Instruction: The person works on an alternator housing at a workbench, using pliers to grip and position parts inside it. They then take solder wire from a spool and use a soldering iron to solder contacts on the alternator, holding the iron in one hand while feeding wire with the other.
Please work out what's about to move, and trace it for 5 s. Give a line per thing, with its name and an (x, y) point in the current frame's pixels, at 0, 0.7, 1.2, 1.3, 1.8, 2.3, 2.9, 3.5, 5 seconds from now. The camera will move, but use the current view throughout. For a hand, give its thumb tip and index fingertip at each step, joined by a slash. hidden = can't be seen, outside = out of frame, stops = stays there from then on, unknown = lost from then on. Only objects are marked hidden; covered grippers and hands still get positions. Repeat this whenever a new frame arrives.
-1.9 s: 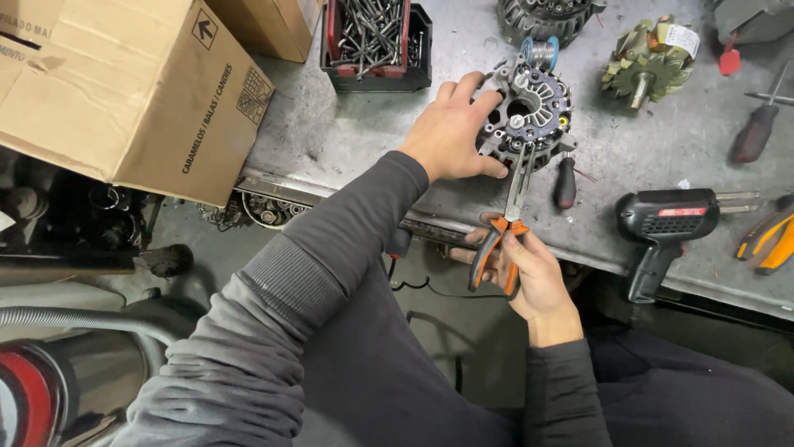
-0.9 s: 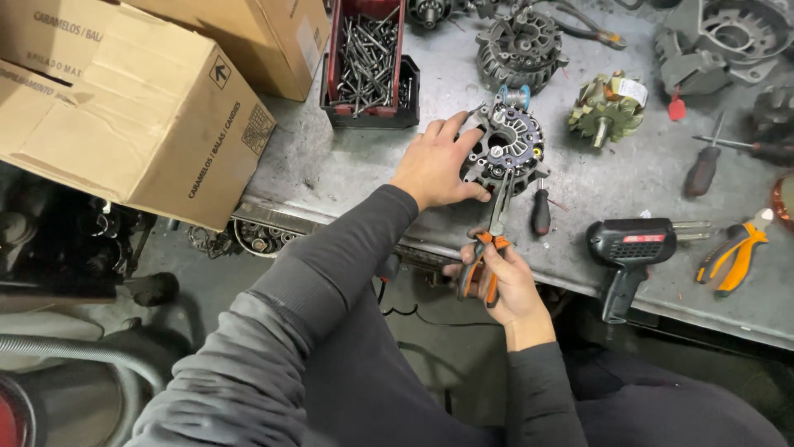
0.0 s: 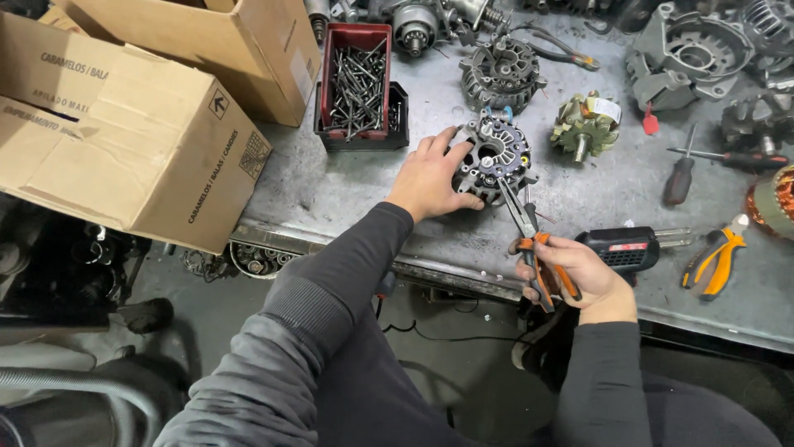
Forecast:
alternator housing with purple rectifier plate: (493, 161) (494, 155) (495, 157) (493, 158) (493, 157) (492, 158) (491, 156) (458, 163) (460, 160)
orange and grey needle-nose pliers: (533, 238) (506, 249) (504, 244) (503, 244) (510, 243) (510, 243) (533, 252) (501, 252) (489, 244)
left hand: (479, 208)/(469, 143) (481, 214)/(469, 155) (478, 193)/(465, 155) (478, 194)/(465, 154) (476, 194)/(464, 155) (505, 177)/(467, 158) (493, 211)/(466, 162) (435, 186)/(449, 148) (455, 178)/(450, 151)
right hand: (539, 243)/(518, 246) (507, 261)/(489, 251) (501, 255)/(485, 243) (502, 255)/(485, 243) (512, 246)/(492, 246) (511, 246)/(490, 248) (534, 263)/(510, 256) (503, 260)/(478, 255) (489, 256)/(469, 244)

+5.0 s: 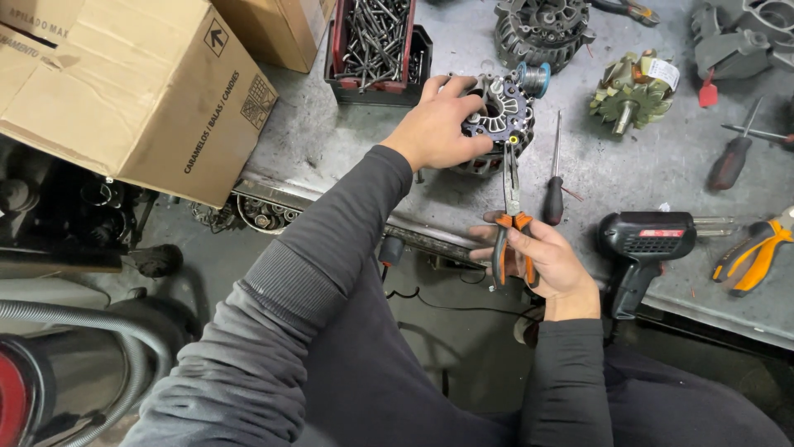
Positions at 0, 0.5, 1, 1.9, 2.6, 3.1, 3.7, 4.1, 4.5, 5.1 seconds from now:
alternator housing with purple rectifier plate: (493, 122) (493, 121) (494, 120) (497, 140) (491, 141) (490, 142) (492, 142) (495, 142) (487, 151) (485, 145)
orange and grey needle-nose pliers: (514, 219) (513, 218) (522, 216) (512, 238) (514, 234) (514, 234) (519, 236) (549, 239) (549, 236) (527, 239)
left hand: (485, 142)/(482, 110) (485, 142)/(482, 109) (485, 146)/(483, 109) (453, 180)/(486, 121) (480, 165)/(490, 120) (502, 158)/(489, 123) (501, 158)/(488, 127) (484, 193)/(490, 122) (456, 181)/(486, 134) (495, 164)/(482, 139)
right hand: (513, 231)/(491, 216) (508, 234)/(491, 219) (524, 221)/(502, 221) (514, 253)/(492, 244) (516, 247)/(494, 238) (515, 245)/(494, 239) (511, 236)/(500, 248) (548, 249)/(524, 252) (551, 244)/(523, 243) (526, 246)/(501, 247)

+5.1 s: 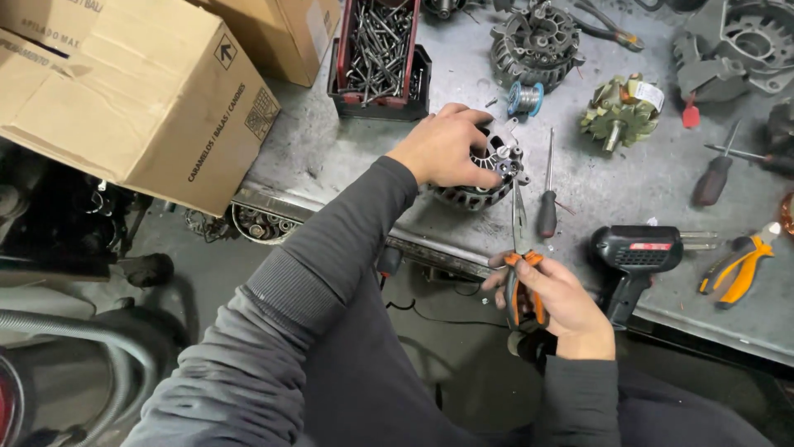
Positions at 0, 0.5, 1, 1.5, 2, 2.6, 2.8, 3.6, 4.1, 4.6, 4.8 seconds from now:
orange and grey needle-nose pliers: (521, 256) (508, 261) (499, 256) (508, 255) (522, 259) (500, 261) (502, 260) stops
right hand: (521, 262)/(496, 264) (507, 271)/(483, 268) (497, 265)/(476, 263) (506, 256)/(489, 270) (521, 266)/(501, 270) (497, 271)/(476, 269) (499, 270)/(476, 269) (505, 273)/(482, 265) stops

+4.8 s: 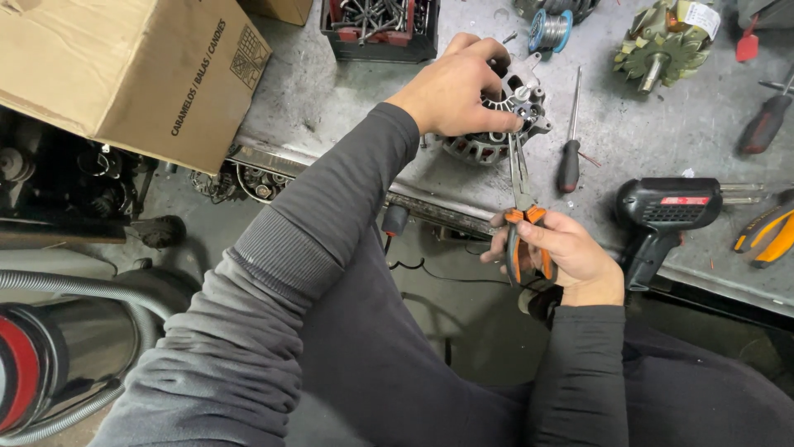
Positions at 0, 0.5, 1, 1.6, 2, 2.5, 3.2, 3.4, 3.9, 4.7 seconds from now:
alternator housing with purple rectifier plate: (495, 117) (495, 117) (494, 115) (495, 114) (483, 114) stops
orange and grey needle-nose pliers: (525, 212) (554, 201) (577, 208) (589, 161) (555, 190) (550, 200) (507, 218) (511, 216) (537, 208) (529, 211)
left hand: (514, 128)/(490, 104) (514, 129)/(492, 107) (513, 128)/(493, 105) (473, 155)/(487, 108) (498, 139)/(478, 113) stops
right hand: (524, 227)/(498, 222) (560, 210)/(541, 216) (581, 224)/(560, 223) (587, 166)/(557, 168) (555, 200)/(532, 201) (546, 210)/(522, 207) (507, 232)/(489, 229) (512, 227)/(494, 225) (535, 205)/(527, 227) (518, 210)/(514, 232)

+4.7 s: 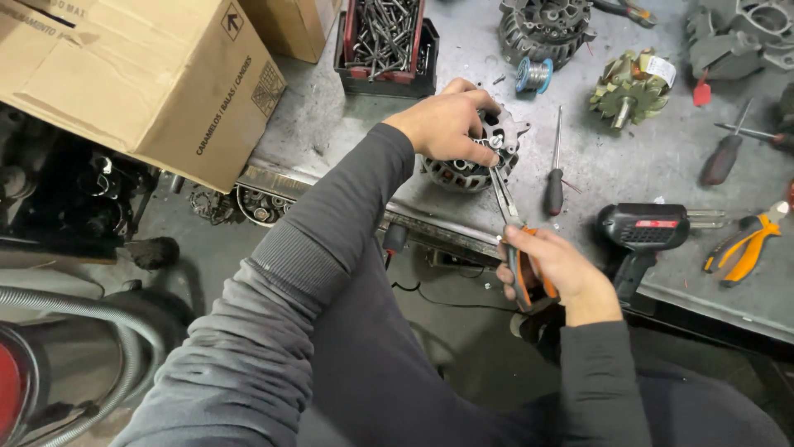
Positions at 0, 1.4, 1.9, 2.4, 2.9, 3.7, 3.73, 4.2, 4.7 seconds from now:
orange and grey needle-nose pliers: (517, 231) (560, 237) (519, 244) (504, 237) (496, 236) (614, 189) (613, 188) (611, 164) (605, 168)
left hand: (489, 164)/(472, 147) (488, 164)/(470, 149) (489, 165)/(472, 147) (488, 165)/(472, 147) (489, 159)/(470, 148) (497, 153)/(484, 146) (496, 156)/(483, 146) (493, 157)/(482, 140) (494, 101)/(484, 99)
right hand: (507, 230)/(504, 251) (552, 244)/(548, 258) (515, 253)/(502, 260) (504, 245)/(489, 251) (494, 241)/(477, 251) (602, 201)/(610, 195) (601, 201)/(615, 191) (603, 184)/(630, 162) (557, 131)/(588, 103)

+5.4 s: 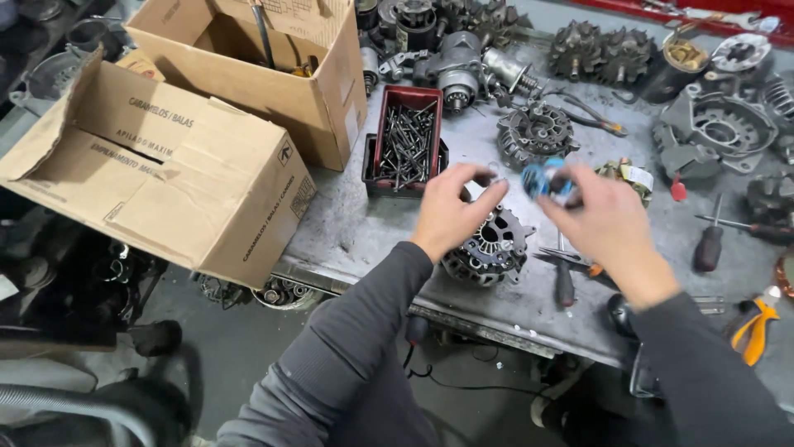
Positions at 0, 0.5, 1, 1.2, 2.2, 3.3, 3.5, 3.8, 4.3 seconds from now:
alternator housing with purple rectifier plate: (485, 245) (485, 245) (485, 245) (485, 245) (485, 245) (486, 249) (490, 241) (487, 250) (512, 266)
blue spool of solder wire: (547, 181) (521, 296) (539, 319) (534, 326) (463, 235) (439, 248) (432, 249) (426, 260) (439, 270)
black soldering gun: (628, 317) (628, 317) (628, 317) (628, 317) (641, 317) outside (773, 378) (755, 372) (759, 355)
left hand: (503, 190)/(494, 179) (538, 278)/(571, 263) (530, 303)/(574, 310) (537, 313)/(564, 330) (468, 200)/(466, 213) (462, 203)/(440, 229) (461, 204)/(436, 237) (450, 214)/(440, 250) (466, 237)/(459, 273)
right hand: (540, 205)/(557, 182) (582, 297)/(596, 281) (644, 265)/(649, 271) (657, 269)/(665, 273) (616, 343)/(694, 320) (791, 396)/(772, 397) (782, 384)/(768, 402) (763, 386)/(726, 380) (762, 415)/(733, 372)

